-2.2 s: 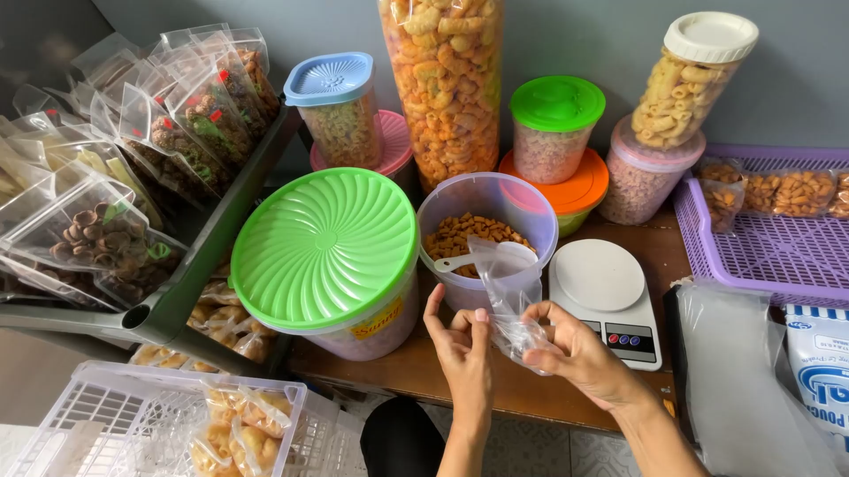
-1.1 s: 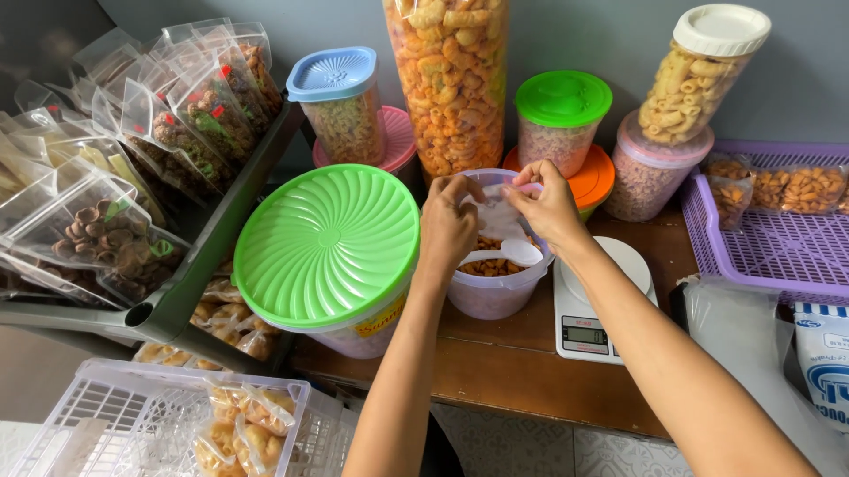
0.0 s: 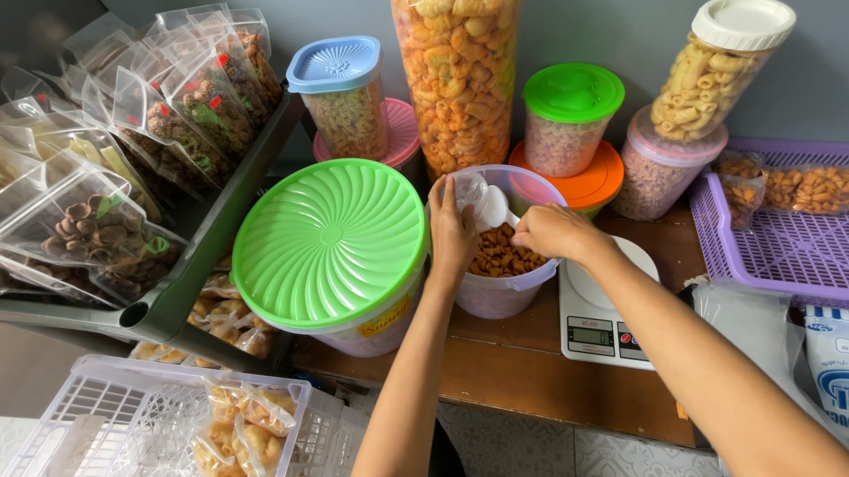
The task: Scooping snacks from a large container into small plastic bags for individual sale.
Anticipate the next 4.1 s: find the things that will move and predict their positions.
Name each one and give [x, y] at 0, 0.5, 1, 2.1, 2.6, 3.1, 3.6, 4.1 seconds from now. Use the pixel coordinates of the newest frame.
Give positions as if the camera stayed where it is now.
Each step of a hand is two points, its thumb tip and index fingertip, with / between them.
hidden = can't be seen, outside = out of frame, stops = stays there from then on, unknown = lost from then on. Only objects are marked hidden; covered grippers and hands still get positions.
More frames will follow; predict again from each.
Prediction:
small clear plastic bag: [472, 196] [469, 198] [472, 202] [479, 208] [472, 215] [477, 205] [489, 188] [489, 204]
white plastic scoop: [503, 213] [513, 226] [526, 255] [562, 214] [513, 195] [529, 207] [531, 239] [546, 253]
left hand: [467, 206]/[448, 174] [471, 208]/[443, 177] [478, 210]/[450, 180] [483, 216]/[463, 187] [492, 218]/[463, 185] [476, 203]/[451, 177] [490, 176]/[464, 155] [492, 190]/[464, 171]
right hand: [518, 240]/[517, 244] [542, 234]/[540, 227] [562, 243]/[555, 234] [617, 217]/[609, 210] [545, 216]/[538, 199] [563, 210]/[552, 207] [549, 224]/[556, 234] [562, 242]/[556, 234]

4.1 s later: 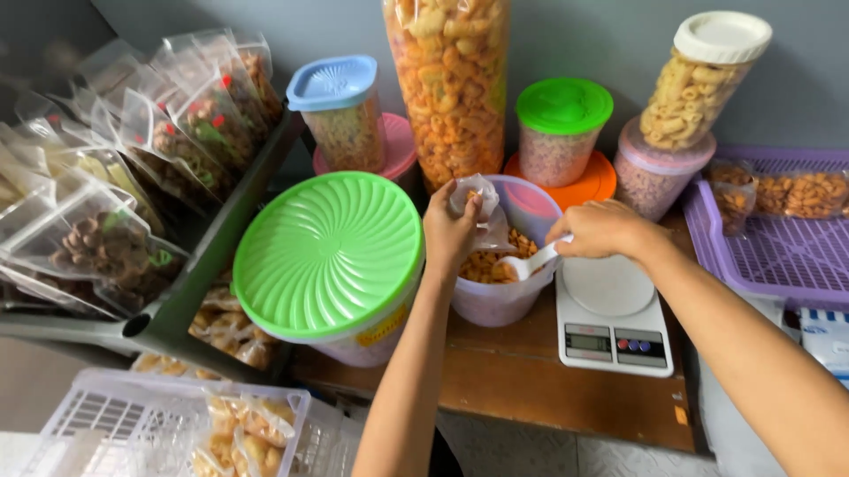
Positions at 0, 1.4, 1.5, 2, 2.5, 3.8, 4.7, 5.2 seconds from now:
small clear plastic bag: [483, 212] [500, 231] [501, 228] [490, 235] [497, 234] [477, 217] stops
white plastic scoop: [537, 258] [530, 186] [531, 184] [545, 178] [512, 190] [521, 244] [524, 268] [551, 245]
left hand: [486, 198]/[459, 181] [501, 217]/[476, 187] [500, 216]/[476, 186] [475, 223]/[471, 203] [487, 223]/[480, 194] [472, 221]/[456, 191] [479, 230]/[470, 200] [479, 222]/[466, 197]
right hand: [555, 249]/[550, 241] [576, 207]/[567, 188] [579, 203]/[571, 190] [586, 202]/[578, 178] [511, 218]/[513, 219] [538, 241]/[543, 255] [550, 255]/[542, 253] [595, 240]/[580, 239]

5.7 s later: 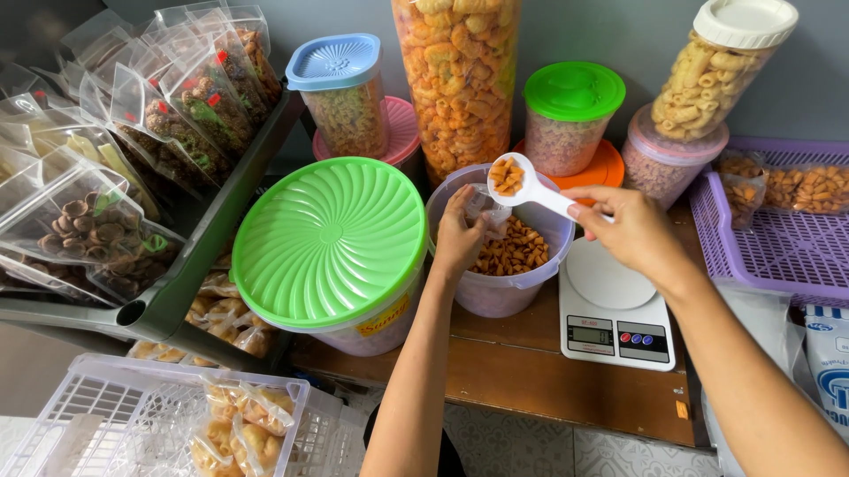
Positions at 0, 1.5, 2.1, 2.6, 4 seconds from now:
white plastic scoop: [536, 192] [534, 244] [539, 252] [517, 255] [524, 195]
right hand: [572, 211]/[564, 194] [542, 242]/[545, 243] [565, 236]/[556, 239] [546, 241]/[538, 242] [561, 221]/[552, 202]

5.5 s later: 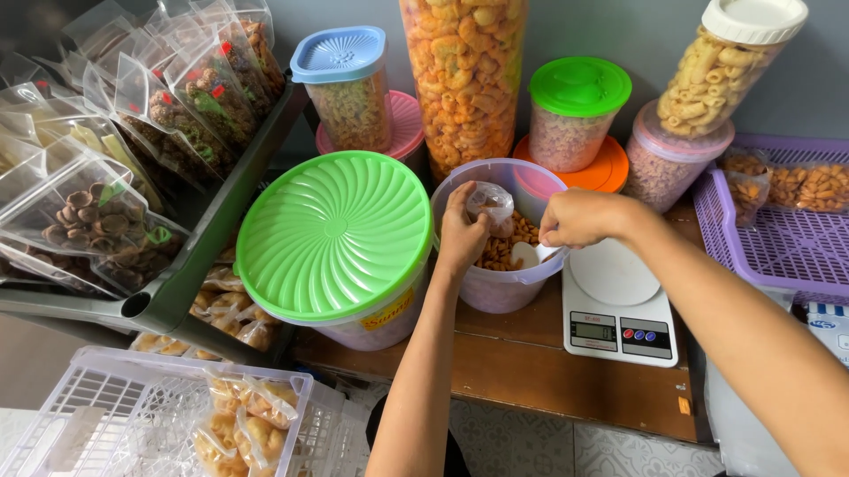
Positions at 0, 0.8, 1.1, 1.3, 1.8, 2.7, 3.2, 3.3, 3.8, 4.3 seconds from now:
white plastic scoop: [537, 253] [508, 245] [519, 247] [550, 241] [548, 191] [537, 206] [539, 235] [536, 244] [526, 252] [518, 250]
right hand: [547, 242]/[550, 248] [540, 239]/[529, 232] [559, 242]/[547, 236] [602, 236]/[585, 235] [597, 203]/[582, 190] [554, 216]/[550, 212] [548, 241]/[552, 239] [545, 243]/[550, 242] [552, 235]/[542, 239] [545, 247]/[536, 242]

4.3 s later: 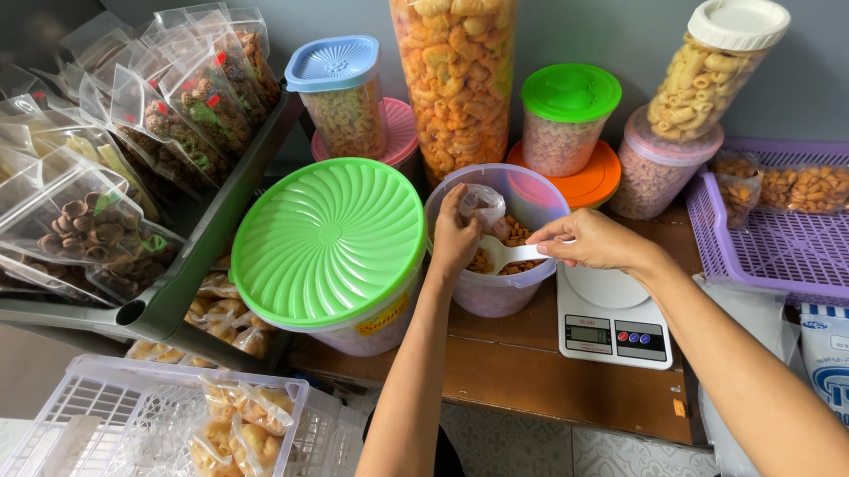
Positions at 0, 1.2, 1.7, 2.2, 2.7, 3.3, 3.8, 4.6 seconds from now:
small clear plastic bag: [483, 207] [488, 209] [483, 207] [480, 204] [487, 195] [503, 209] [498, 201] [495, 213]
white plastic scoop: [512, 253] [547, 180] [507, 182] [510, 175] [514, 245] [496, 249] [526, 250] [527, 177]
left hand: [473, 220]/[465, 185] [477, 202]/[474, 167] [471, 203]/[463, 170] [465, 205]/[461, 171] [475, 190]/[473, 169] [503, 187]/[500, 163] [486, 202]/[485, 170] [478, 195]/[474, 169]
right hand: [539, 250]/[530, 246] [590, 192]/[579, 180] [543, 215]/[533, 196] [544, 213]/[532, 193] [545, 256]/[536, 245] [518, 249]/[512, 241] [581, 245]/[565, 239] [557, 207]/[547, 188]

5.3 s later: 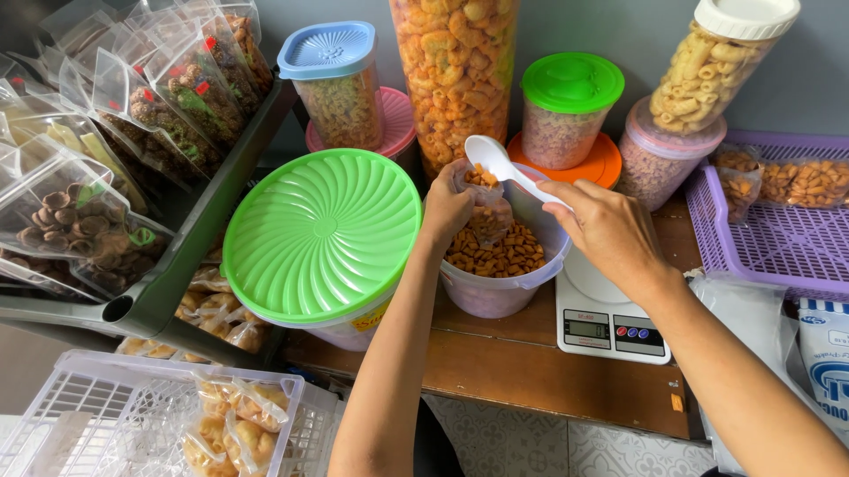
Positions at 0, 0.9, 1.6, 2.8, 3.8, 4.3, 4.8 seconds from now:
small clear plastic bag: [488, 208] [495, 198] [499, 202] [507, 205] [524, 210] [527, 213] [560, 183]
white plastic scoop: [511, 172] [537, 245] [548, 256] stops
left hand: [476, 196]/[465, 163] [477, 191]/[488, 153] [480, 182]/[494, 155] [484, 169]/[481, 164] [489, 164]/[489, 146] [496, 173]/[486, 163] [570, 245]/[541, 185]
right hand: [548, 207]/[536, 189] [555, 234]/[554, 242] [521, 185]/[518, 179] [533, 163]/[526, 160] [541, 170]/[548, 158] [557, 177]/[556, 170] [589, 129]/[608, 111]

